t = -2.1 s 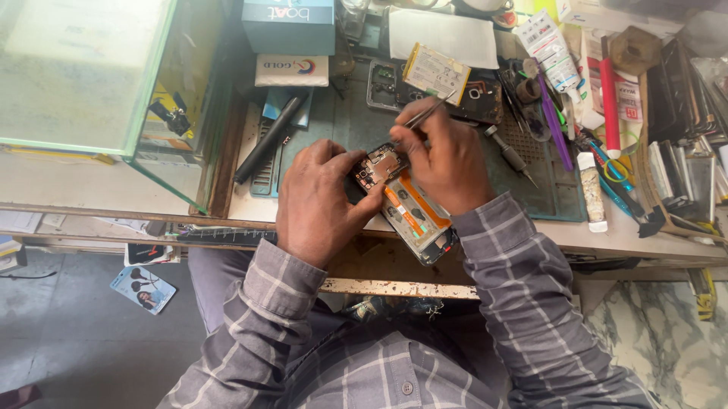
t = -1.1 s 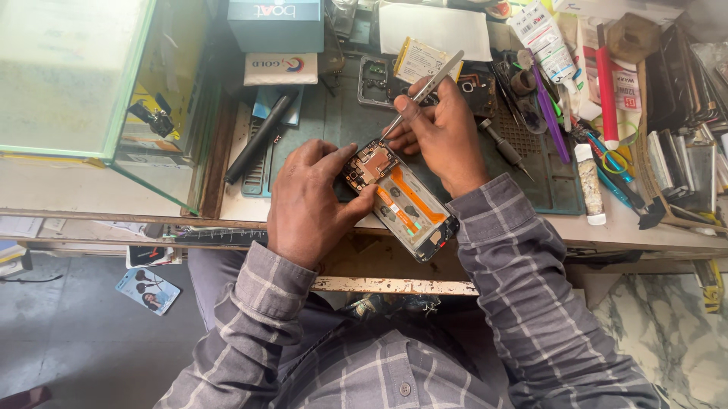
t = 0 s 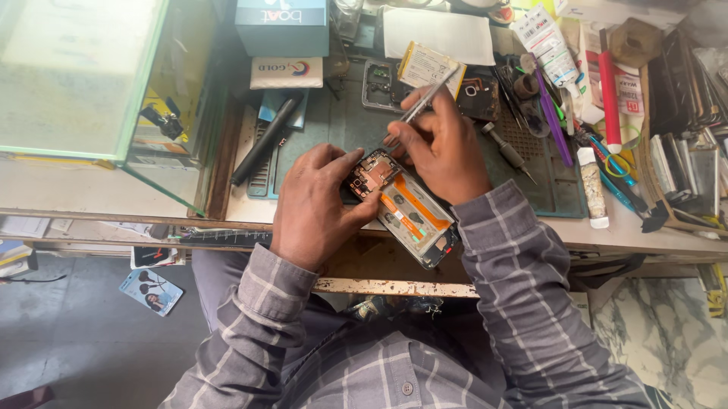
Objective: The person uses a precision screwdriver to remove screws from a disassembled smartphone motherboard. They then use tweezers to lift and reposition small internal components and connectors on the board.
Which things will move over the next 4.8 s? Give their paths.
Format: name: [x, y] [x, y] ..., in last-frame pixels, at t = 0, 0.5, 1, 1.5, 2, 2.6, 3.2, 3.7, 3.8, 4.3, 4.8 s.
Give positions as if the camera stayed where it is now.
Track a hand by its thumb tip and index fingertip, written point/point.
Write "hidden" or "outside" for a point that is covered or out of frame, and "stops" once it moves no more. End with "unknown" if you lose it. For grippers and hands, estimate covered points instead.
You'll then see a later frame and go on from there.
silver metal tweezers: [421, 106] [444, 116] [447, 115] [448, 111] [476, 163] [469, 186] [458, 205] [449, 209] stops
left hand: [375, 194]/[357, 154] [375, 198]/[360, 155] [376, 202]/[364, 148] [376, 203]/[363, 151] [375, 199]/[361, 151] [379, 202]/[365, 154] [377, 204]/[365, 155] [376, 204]/[363, 152] [374, 204]/[360, 150] [370, 198]/[339, 182] [373, 192]/[343, 179]
right hand: [395, 128]/[410, 106] [416, 128]/[428, 112] [419, 130]/[433, 114] [423, 125]/[436, 107] [441, 169]/[464, 155] [434, 182]/[458, 178] [425, 193]/[456, 189] [418, 196]/[448, 195] [419, 196]/[448, 194] [415, 193]/[443, 190] [414, 195]/[440, 191]

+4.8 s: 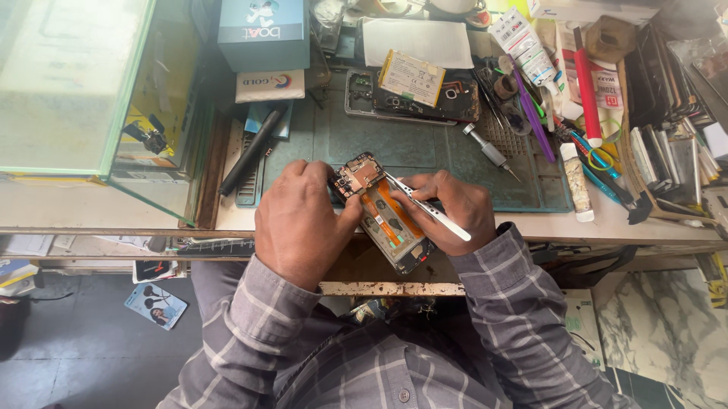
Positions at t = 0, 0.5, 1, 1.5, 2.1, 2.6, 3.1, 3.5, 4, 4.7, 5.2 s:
silver metal tweezers: [429, 208] [427, 212] [417, 216] [412, 215] [411, 215] [410, 214] [411, 215] [412, 215] [413, 217] [416, 142] [406, 140]
left hand: [356, 198]/[325, 187] [355, 206]/[321, 192] [358, 213]/[321, 193] [355, 209]/[317, 194] [349, 213]/[316, 197] [349, 211]/[314, 194] [351, 213]/[320, 194] [354, 215]/[322, 194] [350, 209]/[326, 188] [353, 214]/[325, 189] [354, 213]/[328, 190]
right hand: [397, 198]/[421, 192] [395, 202]/[394, 186] [374, 259]/[394, 179] [373, 249]/[396, 198] [372, 249]/[397, 198] [370, 248]/[401, 204] [372, 247]/[405, 206] [372, 248]/[405, 207] [369, 255]/[398, 205] [384, 156]/[396, 148] [377, 162]/[393, 147]

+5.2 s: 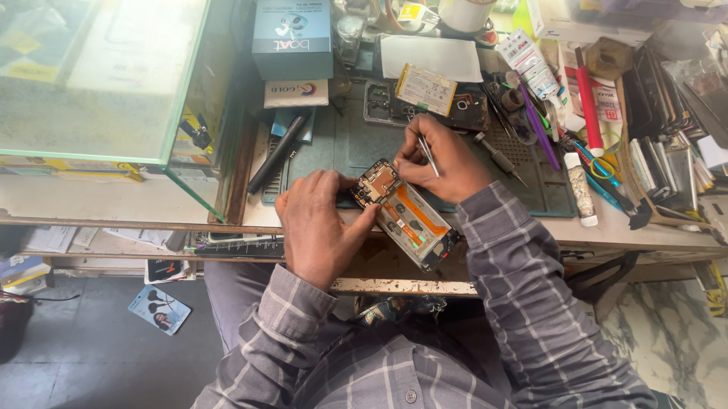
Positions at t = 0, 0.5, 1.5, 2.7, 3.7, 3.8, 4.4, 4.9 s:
silver metal tweezers: [424, 145] [428, 145] [425, 143] [452, 151] [426, 167] [428, 164] [437, 163] [464, 140]
left hand: [376, 210]/[352, 188] [376, 210]/[353, 187] [378, 210]/[357, 175] [384, 220]/[363, 186] [388, 222]/[369, 185] [388, 221]/[369, 183] [386, 217]/[368, 182] [382, 216]/[368, 182]
right hand: [396, 165]/[412, 151] [399, 166]/[410, 152] [404, 169]/[409, 153] [421, 152]/[408, 154] [409, 182]/[416, 174] [412, 180]/[420, 173] [410, 168]/[414, 174] [448, 136]/[446, 144]

